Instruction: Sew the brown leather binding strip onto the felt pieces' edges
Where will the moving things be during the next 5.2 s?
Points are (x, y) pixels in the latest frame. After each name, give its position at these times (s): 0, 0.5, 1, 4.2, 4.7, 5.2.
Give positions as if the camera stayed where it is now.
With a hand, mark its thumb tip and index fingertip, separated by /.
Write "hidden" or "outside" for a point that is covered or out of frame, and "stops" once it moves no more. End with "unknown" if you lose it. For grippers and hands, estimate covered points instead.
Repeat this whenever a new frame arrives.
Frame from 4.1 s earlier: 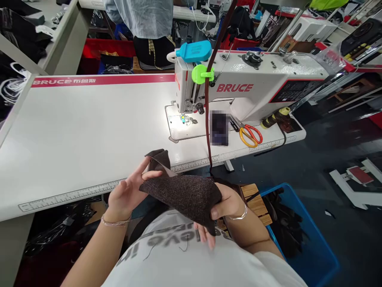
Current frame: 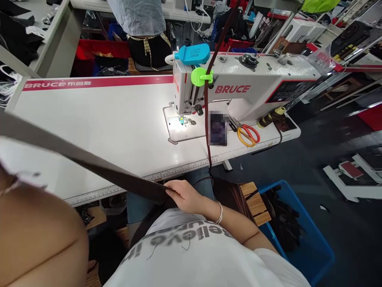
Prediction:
dark brown felt piece: (107, 170) (153, 157) (168, 144) (164, 139) (164, 138) (165, 135)
right hand: (166, 191)/(162, 195) (177, 192)/(174, 195) (189, 142)/(179, 143) (169, 168)/(164, 162) stops

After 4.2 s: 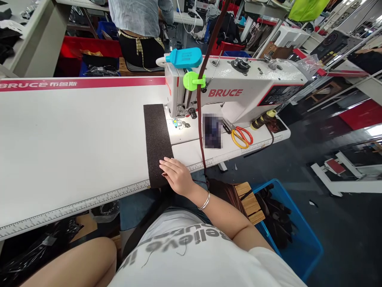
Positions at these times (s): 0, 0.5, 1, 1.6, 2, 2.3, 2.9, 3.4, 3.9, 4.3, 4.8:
dark brown felt piece: (158, 143) (157, 143) (158, 139) (159, 137) (160, 137) (160, 139) (160, 139) (159, 139) (166, 146) (164, 145) (167, 143)
brown leather binding strip: (201, 137) (201, 137) (201, 137) (201, 137) (166, 164) (171, 172) (173, 168) (183, 154) (168, 139) (172, 145) (178, 145)
right hand: (163, 174)/(157, 167) (163, 173)/(158, 167) (163, 173)/(157, 166) (164, 173)/(158, 165) (164, 172)/(159, 167) (176, 182)/(173, 185) (180, 179)/(173, 185) (186, 159)/(182, 162) (169, 143)/(169, 148) (178, 153)/(176, 154) (176, 157)/(177, 160)

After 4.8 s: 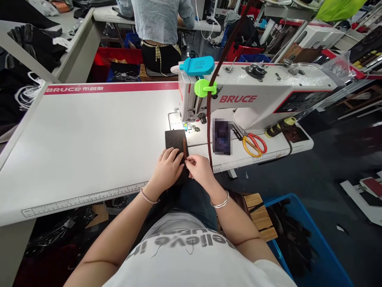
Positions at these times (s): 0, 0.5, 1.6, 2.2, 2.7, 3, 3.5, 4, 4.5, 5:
dark brown felt piece: (175, 147) (179, 157) (182, 160) stops
brown leather binding strip: (186, 149) (187, 147) (189, 144) stops
left hand: (182, 164)/(185, 154) (183, 157)/(185, 157) (186, 154)/(190, 144) (188, 152)/(191, 142) (188, 152)/(189, 140) (188, 152)/(189, 141) (188, 152)/(190, 142) (188, 151)/(190, 141) (187, 146)/(190, 139) (186, 146)/(190, 139)
right hand: (184, 161)/(184, 164) (190, 155)/(187, 156) (189, 151)/(187, 147) (190, 151)/(187, 147) (191, 151)/(188, 145) (192, 150)/(189, 144) (191, 151)/(188, 145) (190, 150)/(188, 144) (189, 148)/(188, 142) (191, 151)/(188, 144)

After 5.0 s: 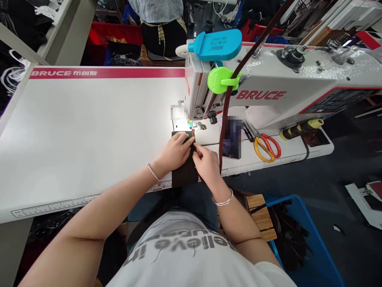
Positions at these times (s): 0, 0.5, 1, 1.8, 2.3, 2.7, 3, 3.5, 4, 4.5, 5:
left hand: (190, 148)/(195, 139) (190, 146)/(195, 137) (190, 145)/(194, 138) (190, 142)/(193, 134) (190, 138)/(194, 132) stops

